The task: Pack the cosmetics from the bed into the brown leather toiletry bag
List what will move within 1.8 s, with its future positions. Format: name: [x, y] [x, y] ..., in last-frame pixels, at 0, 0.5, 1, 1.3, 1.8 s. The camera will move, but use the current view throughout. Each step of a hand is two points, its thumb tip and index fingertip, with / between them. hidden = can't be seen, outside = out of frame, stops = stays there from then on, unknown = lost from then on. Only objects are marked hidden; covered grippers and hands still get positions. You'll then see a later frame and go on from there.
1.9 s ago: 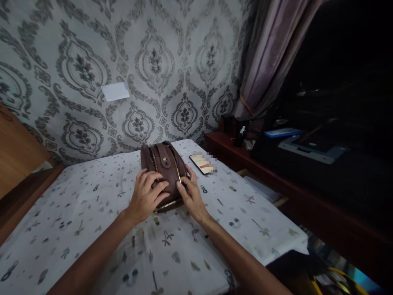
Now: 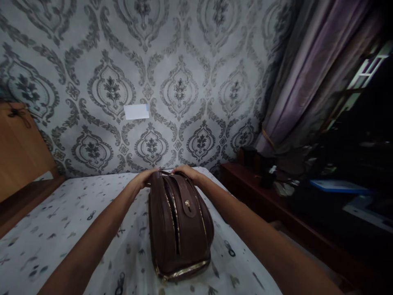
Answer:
left hand: [161, 168]/[159, 176] [159, 169]/[159, 172] [160, 165]/[159, 166] stops

